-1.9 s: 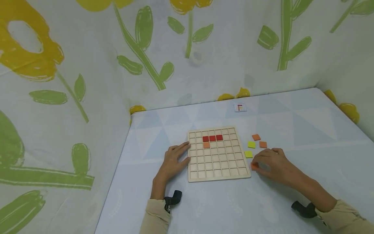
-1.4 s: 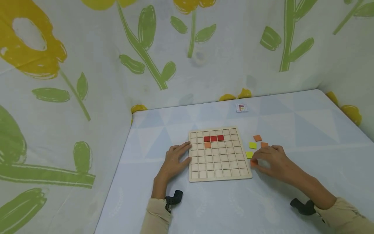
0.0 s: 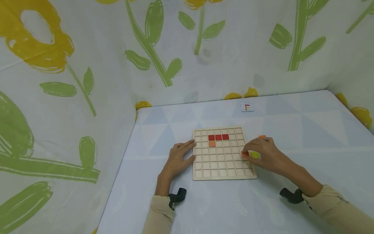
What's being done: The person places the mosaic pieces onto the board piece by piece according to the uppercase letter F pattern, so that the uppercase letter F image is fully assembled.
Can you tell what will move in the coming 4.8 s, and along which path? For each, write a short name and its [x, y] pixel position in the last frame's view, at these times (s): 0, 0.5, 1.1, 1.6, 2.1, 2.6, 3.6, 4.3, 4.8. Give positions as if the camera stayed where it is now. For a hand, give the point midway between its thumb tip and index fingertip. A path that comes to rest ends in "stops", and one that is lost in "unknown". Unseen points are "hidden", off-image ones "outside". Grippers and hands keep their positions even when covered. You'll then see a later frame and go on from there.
orange square mosaic tile: [245, 156] [241, 154] [235, 153] [231, 152] [227, 151] [222, 150] [214, 149] stops
right hand: [244, 158] [239, 157] [233, 156] [229, 155] [225, 154] [220, 153] [213, 151] [211, 152] [216, 153]

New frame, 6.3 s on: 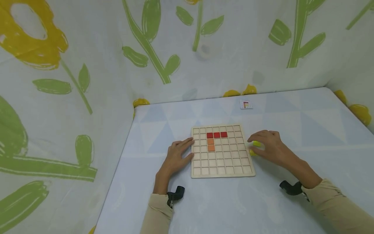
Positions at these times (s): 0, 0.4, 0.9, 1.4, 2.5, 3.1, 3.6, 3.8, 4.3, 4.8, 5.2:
orange square mosaic tile: [268, 144] [268, 144] [268, 144] [269, 143] [259, 144] [247, 148] [239, 150] [237, 150] [227, 152] [220, 152] [215, 152]
right hand: [250, 147] [261, 143] [267, 144] [268, 143] [258, 148] [246, 150] [238, 153] [235, 153] [225, 155] [218, 156] [213, 155]

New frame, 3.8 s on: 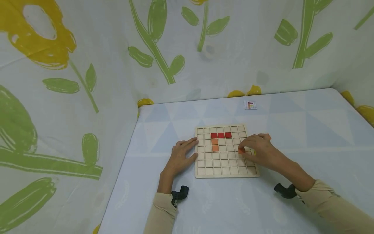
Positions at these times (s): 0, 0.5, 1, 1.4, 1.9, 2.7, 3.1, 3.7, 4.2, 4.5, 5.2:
orange square mosaic tile: [241, 151] [232, 152] [225, 153] [220, 153] [217, 153] stops
right hand: [240, 154] [230, 155] [222, 156] [217, 156] [214, 156] [218, 156] [229, 152] [251, 144] [263, 138] [267, 138] [267, 138]

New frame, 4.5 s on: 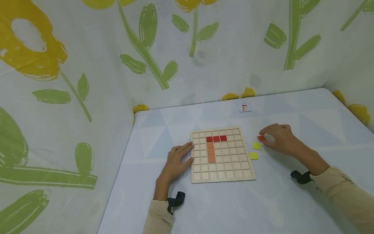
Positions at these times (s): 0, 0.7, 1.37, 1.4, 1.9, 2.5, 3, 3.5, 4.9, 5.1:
orange square mosaic tile: [261, 138] [261, 138] [260, 142] [259, 142] [253, 148] [245, 153] [238, 157] [234, 159] [220, 165] [218, 166]
right hand: [261, 139] [261, 139] [259, 143] [259, 144] [254, 149] [245, 156] [239, 160] [234, 163] [219, 167] [217, 167]

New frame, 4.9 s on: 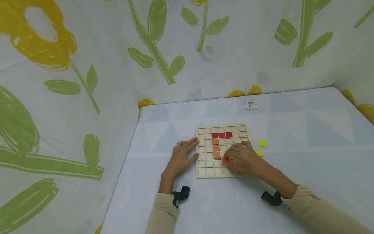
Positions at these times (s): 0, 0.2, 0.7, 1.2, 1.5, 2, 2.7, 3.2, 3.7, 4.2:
orange square mosaic tile: [226, 162] [223, 162] [219, 162] stops
right hand: [224, 163] [222, 163] [218, 164] [217, 164] [218, 164] [219, 163] [238, 156] [252, 153] [259, 154] [261, 153]

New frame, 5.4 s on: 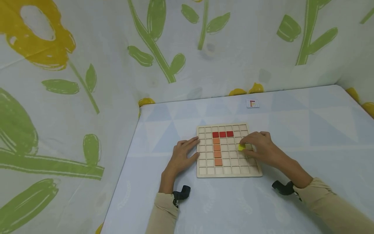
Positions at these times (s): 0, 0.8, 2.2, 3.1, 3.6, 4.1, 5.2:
yellow square mosaic tile: [241, 148] [230, 147] [225, 147] stops
yellow square mosaic tile: [263, 142] [263, 142] [263, 142] [263, 142] [263, 142] [264, 143] [254, 144]
right hand: [242, 149] [230, 148] [227, 147] [248, 146] [259, 144] [264, 144] [254, 146]

